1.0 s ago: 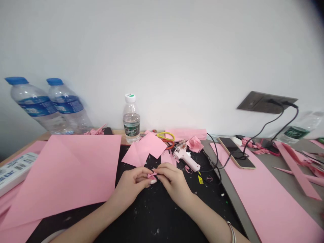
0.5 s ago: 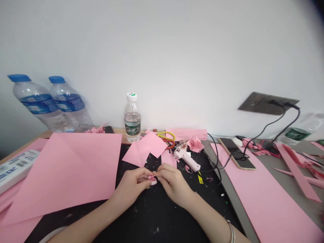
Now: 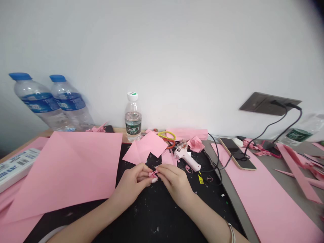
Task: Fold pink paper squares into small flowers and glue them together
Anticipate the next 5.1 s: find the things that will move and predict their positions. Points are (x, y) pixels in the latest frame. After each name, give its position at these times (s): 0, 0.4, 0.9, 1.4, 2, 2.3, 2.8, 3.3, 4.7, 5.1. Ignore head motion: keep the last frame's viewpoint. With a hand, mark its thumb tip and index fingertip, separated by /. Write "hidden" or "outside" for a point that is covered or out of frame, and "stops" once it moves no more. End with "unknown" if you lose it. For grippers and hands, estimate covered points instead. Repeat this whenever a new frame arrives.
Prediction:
left hand: (156, 179)/(153, 175) (155, 180)/(155, 180) (154, 170)/(152, 171) (157, 174)/(157, 172) (158, 181)/(156, 178) (158, 180)/(156, 178) (158, 178)/(155, 174) (158, 179)/(155, 176) (156, 177)/(153, 176) (155, 175)/(153, 172)
right hand: (159, 174)/(154, 170) (159, 176)/(151, 176) (163, 171)/(157, 166) (161, 172)/(158, 173) (157, 175)/(158, 176) (157, 173)/(160, 178) (158, 173)/(158, 176) (157, 172)/(162, 176) (159, 174)/(152, 176) (160, 173)/(153, 173)

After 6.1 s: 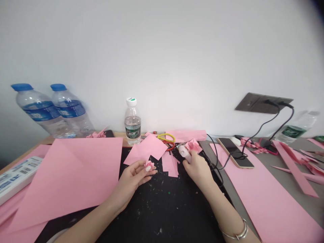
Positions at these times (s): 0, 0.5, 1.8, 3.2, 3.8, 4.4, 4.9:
small folded pink paper flower: (149, 165) (149, 166) (150, 169) (149, 167) (150, 167) (153, 171) (155, 175)
pale pink hot glue gun: (186, 155) (180, 158) (174, 165) (176, 160) (180, 153) (182, 157) (182, 157)
left hand: (151, 164)/(152, 163) (152, 167)/(152, 165) (152, 173)/(153, 168) (151, 169)/(150, 166) (151, 168)/(151, 165) (154, 172)/(154, 169) (157, 178)/(157, 174)
right hand: (188, 160)/(188, 159) (178, 164)/(175, 157) (173, 172)/(171, 168) (176, 164)/(178, 166) (185, 163)/(183, 150) (172, 166)/(171, 158) (162, 176)/(160, 180)

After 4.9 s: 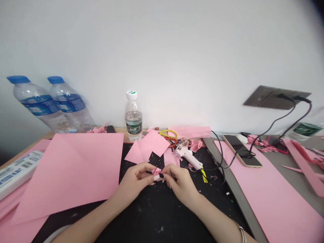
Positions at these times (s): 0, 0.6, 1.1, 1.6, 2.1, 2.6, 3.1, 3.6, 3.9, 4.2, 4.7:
left hand: (159, 176)/(159, 172) (156, 174)/(161, 173) (156, 175)/(161, 177) (156, 176)/(161, 178) (158, 176)/(161, 179) (158, 175)/(161, 180) (158, 176)/(161, 181) (158, 175)/(162, 179) (157, 175)/(161, 177) (157, 176)/(161, 178) (158, 176)/(161, 180)

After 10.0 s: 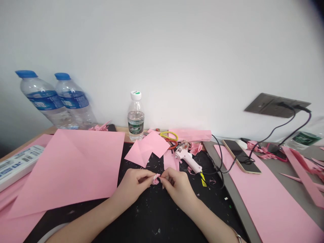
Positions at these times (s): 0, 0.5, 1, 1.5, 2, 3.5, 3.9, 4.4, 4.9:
small folded pink paper flower: (156, 179) (156, 177) (156, 179) (155, 179) (156, 177) (157, 177) (158, 174) (156, 171) (158, 173)
left hand: (156, 177)/(159, 183) (156, 174)/(159, 179) (156, 176)/(159, 182) (156, 177)/(159, 183) (155, 174)/(159, 179) (156, 173)/(159, 176) (155, 169)/(159, 172) (154, 167)/(158, 168) (157, 173)/(161, 167)
right hand: (161, 178)/(162, 183) (162, 177)/(161, 181) (160, 178)/(161, 182) (161, 178)/(161, 182) (162, 177)/(161, 181) (162, 177)/(161, 180) (164, 175)/(163, 181) (167, 172)/(164, 170) (164, 177)/(161, 173)

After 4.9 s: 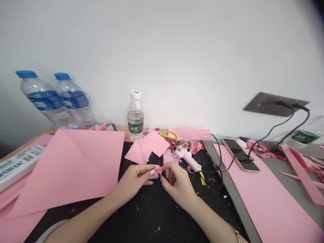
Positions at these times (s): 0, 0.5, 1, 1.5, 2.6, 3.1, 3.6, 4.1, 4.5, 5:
small folded pink paper flower: (157, 171) (159, 171) (201, 159) stops
creased pink paper square: (138, 153) (138, 153) (138, 153) (138, 153) (153, 155) (161, 171) (159, 168) (158, 168) (157, 166) (162, 165)
left hand: (157, 172)/(161, 166) (158, 173)/(158, 163) (150, 165)/(152, 158) (150, 165)/(153, 159) (144, 157)/(138, 141) (153, 166)/(151, 174) (154, 165)/(156, 165) (154, 168)/(159, 165) (152, 165)/(157, 161) (151, 173)/(161, 164)
right hand: (163, 176)/(161, 172) (164, 175)/(161, 172) (199, 156)/(197, 156) (211, 156)/(205, 155) (160, 155)/(163, 159) (167, 164)/(175, 171) (168, 163)/(171, 175) (166, 172)/(166, 153) (165, 174)/(167, 153) (167, 174)/(167, 178)

